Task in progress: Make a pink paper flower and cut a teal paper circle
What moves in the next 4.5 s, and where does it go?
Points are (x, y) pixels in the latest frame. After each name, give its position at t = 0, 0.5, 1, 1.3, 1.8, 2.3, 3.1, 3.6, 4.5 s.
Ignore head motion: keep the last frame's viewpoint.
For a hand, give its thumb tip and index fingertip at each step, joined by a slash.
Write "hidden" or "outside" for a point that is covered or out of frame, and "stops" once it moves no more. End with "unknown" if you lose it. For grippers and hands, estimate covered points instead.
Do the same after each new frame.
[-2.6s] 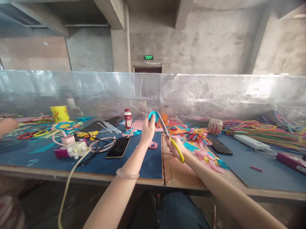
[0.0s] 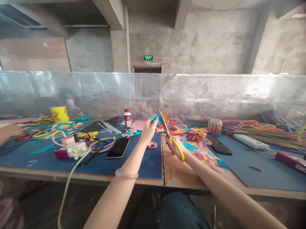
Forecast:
teal paper circle: (156, 120) (155, 120) (154, 119) (154, 119) (156, 119) (154, 119) (153, 119) (151, 118) (149, 118)
left hand: (159, 118)/(159, 122) (157, 117)/(158, 122) (156, 116)/(156, 121) (157, 116)/(158, 120) (157, 117)/(159, 121) (157, 116)/(157, 121) (154, 116)/(155, 120) (153, 115)/(153, 120) (152, 115)/(152, 120)

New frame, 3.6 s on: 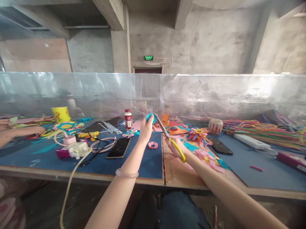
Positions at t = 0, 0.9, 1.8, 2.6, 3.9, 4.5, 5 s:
right hand: (167, 139)/(171, 145) (168, 141)/(172, 146) (166, 136)/(168, 140) (166, 142)/(167, 144) (167, 139)/(170, 145) (164, 137)/(166, 141) (165, 139)/(168, 144)

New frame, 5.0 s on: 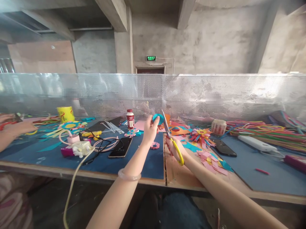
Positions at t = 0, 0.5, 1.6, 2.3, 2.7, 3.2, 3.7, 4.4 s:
yellow-handled scissors: (170, 137) (171, 137) (170, 138) (170, 139) (171, 138) (179, 132) (179, 132) (174, 132)
teal paper circle: (158, 120) (159, 119) (155, 118) (153, 117) (153, 116) (155, 138) (153, 142) (159, 136)
small pink paper flower: (155, 146) (155, 146) (155, 146) (155, 146) (155, 146) (155, 146) (155, 146) (165, 140)
left hand: (159, 117)/(158, 123) (160, 117)/(159, 122) (158, 116)/(156, 121) (156, 116)/(154, 120) (156, 116)/(154, 120) (158, 136)/(154, 139) (156, 141)/(148, 143) (161, 133)/(163, 134)
right hand: (167, 139)/(169, 144) (167, 139)/(170, 144) (168, 140)/(171, 146) (169, 142)/(171, 146) (169, 142)/(172, 146) (176, 135)/(178, 142) (173, 135)/(174, 134) (169, 135)/(171, 140)

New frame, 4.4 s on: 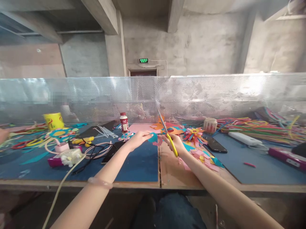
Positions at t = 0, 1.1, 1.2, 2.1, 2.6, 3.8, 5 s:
yellow-handled scissors: (167, 133) (169, 133) (170, 133) (172, 132) (183, 128) (188, 126) (170, 128)
teal paper circle: (153, 138) (160, 137) (159, 137) hidden hidden (181, 149) (167, 132)
left hand: (154, 135)/(156, 136) (158, 140)/(160, 140) (157, 139)/(159, 139) (149, 137)/(147, 140) unknown
right hand: (162, 137)/(165, 141) (164, 136)/(167, 140) (164, 136)/(169, 140) (167, 134)/(170, 139) (179, 129)/(181, 134) (180, 130)/(181, 130) (167, 137)/(171, 138)

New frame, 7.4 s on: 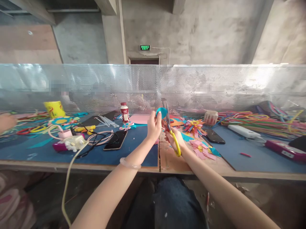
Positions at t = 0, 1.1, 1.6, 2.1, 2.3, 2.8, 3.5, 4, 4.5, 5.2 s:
teal paper circle: (162, 113) (164, 114) (162, 113) (160, 111) (160, 111) (155, 110) (159, 106) (159, 106) (162, 108) (163, 107)
left hand: (161, 113)/(160, 120) (163, 115)/(160, 122) (162, 114)/(160, 120) (159, 112)/(158, 115) (158, 111)/(158, 115) (155, 109)/(155, 112) (158, 108)/(158, 111) (160, 107)/(162, 116) (164, 110)/(164, 118) (164, 109)/(163, 117)

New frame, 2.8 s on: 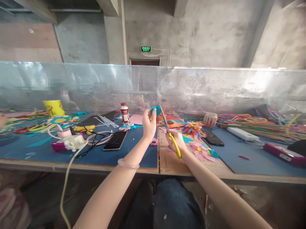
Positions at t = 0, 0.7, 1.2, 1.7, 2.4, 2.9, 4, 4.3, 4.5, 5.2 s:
yellow-handled scissors: (169, 132) (171, 131) (169, 130) (171, 130) (171, 130) (171, 130) (173, 129) (177, 125) (180, 125) (173, 130)
teal paper circle: (156, 111) (160, 107) (160, 107) (163, 109) (163, 108) (161, 106) (164, 102) (163, 108) (164, 111) (164, 110)
left hand: (156, 110)/(155, 113) (158, 109)/(159, 112) (161, 108)/(162, 117) (164, 111)/(164, 119) (164, 110)/(164, 118) (162, 106)/(161, 113) (162, 102)/(161, 109) (166, 110)/(165, 111) (169, 112)/(168, 113) (167, 113)/(165, 113)
right hand: (168, 136)/(171, 141) (168, 133)/(171, 140) (164, 132)/(165, 136) (166, 131)/(165, 134) (168, 130)/(168, 137) (164, 132)/(165, 129) (169, 129)/(171, 137) (171, 129)/(172, 131) (172, 127)/(174, 128) (169, 131)/(169, 135)

